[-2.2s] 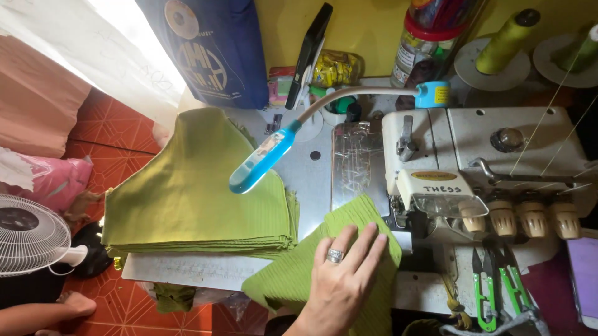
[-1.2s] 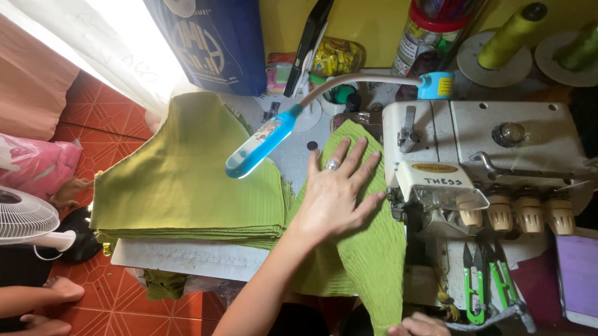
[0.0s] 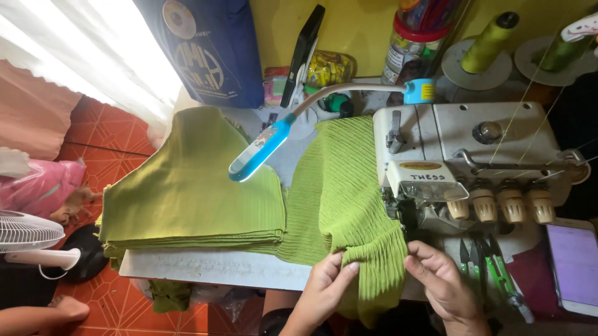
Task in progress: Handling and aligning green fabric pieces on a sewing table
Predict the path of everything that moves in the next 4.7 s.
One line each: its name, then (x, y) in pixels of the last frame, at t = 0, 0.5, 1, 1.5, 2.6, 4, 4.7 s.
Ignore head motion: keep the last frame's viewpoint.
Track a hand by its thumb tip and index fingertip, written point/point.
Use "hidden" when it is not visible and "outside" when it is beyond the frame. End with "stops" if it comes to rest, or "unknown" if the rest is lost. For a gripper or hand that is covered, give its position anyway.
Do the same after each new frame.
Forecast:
green ribbed fabric piece: (346, 210) (351, 207) (353, 208) (359, 194) (330, 167) (347, 220) (324, 215)
left hand: (356, 265)/(365, 254) (350, 229)/(342, 223) (350, 190)/(340, 176) (334, 166)/(332, 136) (353, 176)/(360, 146) (361, 196)/(352, 182) (263, 183)/(269, 171)
right hand: (405, 260)/(392, 255) (402, 296)/(391, 262) (385, 295)/(403, 265) (372, 283)/(384, 262) (361, 272)/(363, 245) (387, 261)/(381, 257) (388, 259)/(381, 256)

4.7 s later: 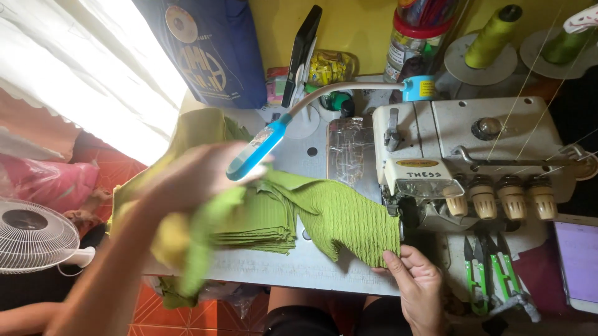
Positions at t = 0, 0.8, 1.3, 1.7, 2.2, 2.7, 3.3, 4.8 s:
green ribbed fabric piece: (322, 210) (350, 237) (350, 240) (349, 237) (347, 245) (342, 219) (336, 205) (330, 223)
green thread snips: (504, 273) (504, 273) (504, 273) (504, 273) (504, 273) (504, 273) (504, 273) (384, 233)
left hand: (260, 179)/(267, 168) (361, 250)/(357, 236) (396, 213)/(391, 207) (386, 214)/(379, 208) (363, 206)/(383, 205) (396, 252)/(400, 211) (378, 200)/(362, 181) (316, 193)/(314, 198)
right hand: (387, 254)/(381, 251) (387, 256)/(384, 245) (423, 251)/(390, 242) (378, 264)/(380, 261) (373, 276)/(373, 283) (404, 269)/(395, 281) (402, 226)/(406, 260) (388, 236)/(387, 223)

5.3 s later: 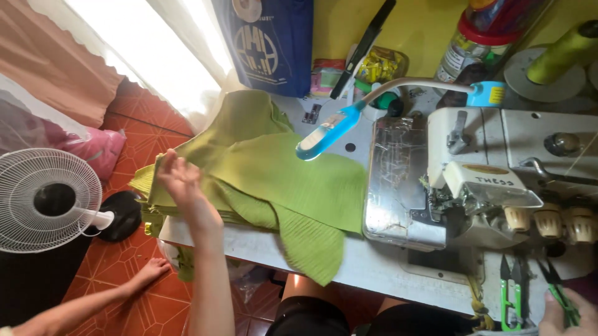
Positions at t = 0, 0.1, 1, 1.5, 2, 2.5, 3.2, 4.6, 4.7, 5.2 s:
green ribbed fabric piece: (290, 191) (293, 193) (296, 211) (387, 253) (384, 245) (394, 240) (399, 241) (394, 211) (392, 193) (391, 197)
left hand: (195, 171)/(175, 155) (265, 209)/(255, 172) (365, 277)/(368, 275) (402, 180)/(394, 175) (411, 253)/(410, 222) (415, 256)/(413, 220) (421, 224)/(425, 185) (405, 149)/(398, 164) (438, 241)/(433, 221) (416, 223)/(417, 192)
right hand: (547, 295)/(562, 292) (541, 288)/(562, 288) (393, 322)/(395, 255) (405, 289)/(421, 250) (396, 292)/(423, 264) (408, 284)/(439, 253) (425, 288)/(431, 282) (420, 283)/(417, 277) (422, 290)/(417, 273) (412, 287)/(414, 272)

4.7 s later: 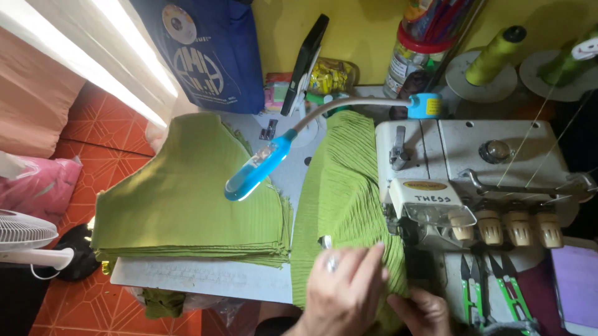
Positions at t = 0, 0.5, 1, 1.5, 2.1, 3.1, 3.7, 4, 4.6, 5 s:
green ribbed fabric piece: (350, 210) (350, 214) (348, 216) (335, 188) (326, 175) (330, 200) (316, 214) (311, 213) (339, 225) (344, 242)
left hand: (388, 269)/(383, 246) (370, 245)/(369, 212) (367, 189)/(362, 159) (371, 240)/(366, 212) (357, 193)/(348, 158) (355, 260)/(366, 252) (190, 151)/(170, 153) (252, 208)/(254, 187) (377, 290)/(377, 293) (385, 230)/(370, 224)
right hand: (392, 304)/(385, 287) (381, 303)/(382, 286) (380, 296)/(388, 279) (383, 263)/(382, 246) (381, 273)/(370, 267) (388, 281)/(392, 274) (380, 273)/(384, 286) (377, 278)/(382, 270) (382, 277)/(381, 268) (423, 277)/(382, 265)

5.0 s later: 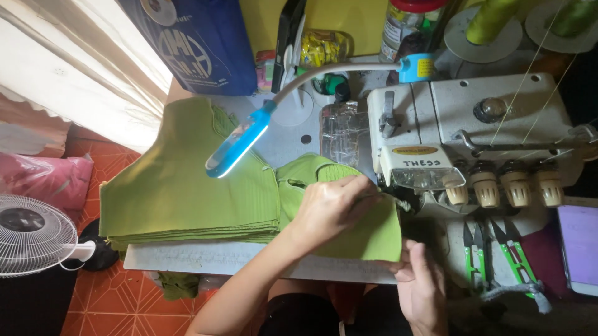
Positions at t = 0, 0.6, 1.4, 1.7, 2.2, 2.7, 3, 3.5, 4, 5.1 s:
green ribbed fabric piece: (341, 215) (339, 211) (329, 208) (326, 204) (327, 189) (318, 171) (318, 173) (305, 202) (293, 225) (319, 300)
green thread snips: (513, 252) (513, 252) (513, 252) (513, 252) (513, 252) (513, 252) (520, 257) (382, 226) (507, 261) hidden
left hand: (379, 200)/(364, 194) (375, 202)/(368, 195) (359, 196)/(363, 200) (384, 259)/(379, 207) (377, 223)/(367, 196) (371, 192)/(364, 156) (346, 166)/(343, 138) (320, 204)/(308, 175) (322, 246)/(322, 248) outside
right hand: (423, 245)/(383, 236) (385, 254)/(386, 239) (372, 261)/(393, 240) (387, 275)/(392, 253) (389, 239)/(387, 228) (494, 251)/(498, 240) (510, 272)/(532, 257) (384, 237)/(393, 220) (483, 269)/(498, 247) (397, 249)/(397, 240)

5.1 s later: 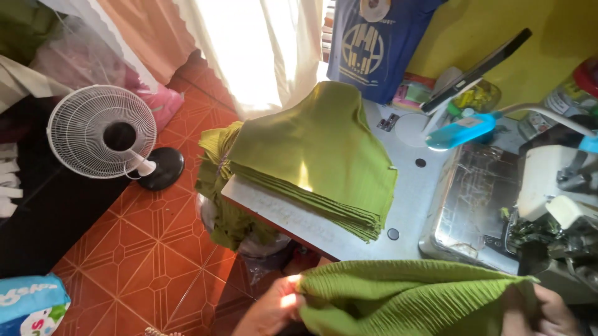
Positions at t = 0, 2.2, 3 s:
right hand: (517, 289)/(518, 281) outside outside

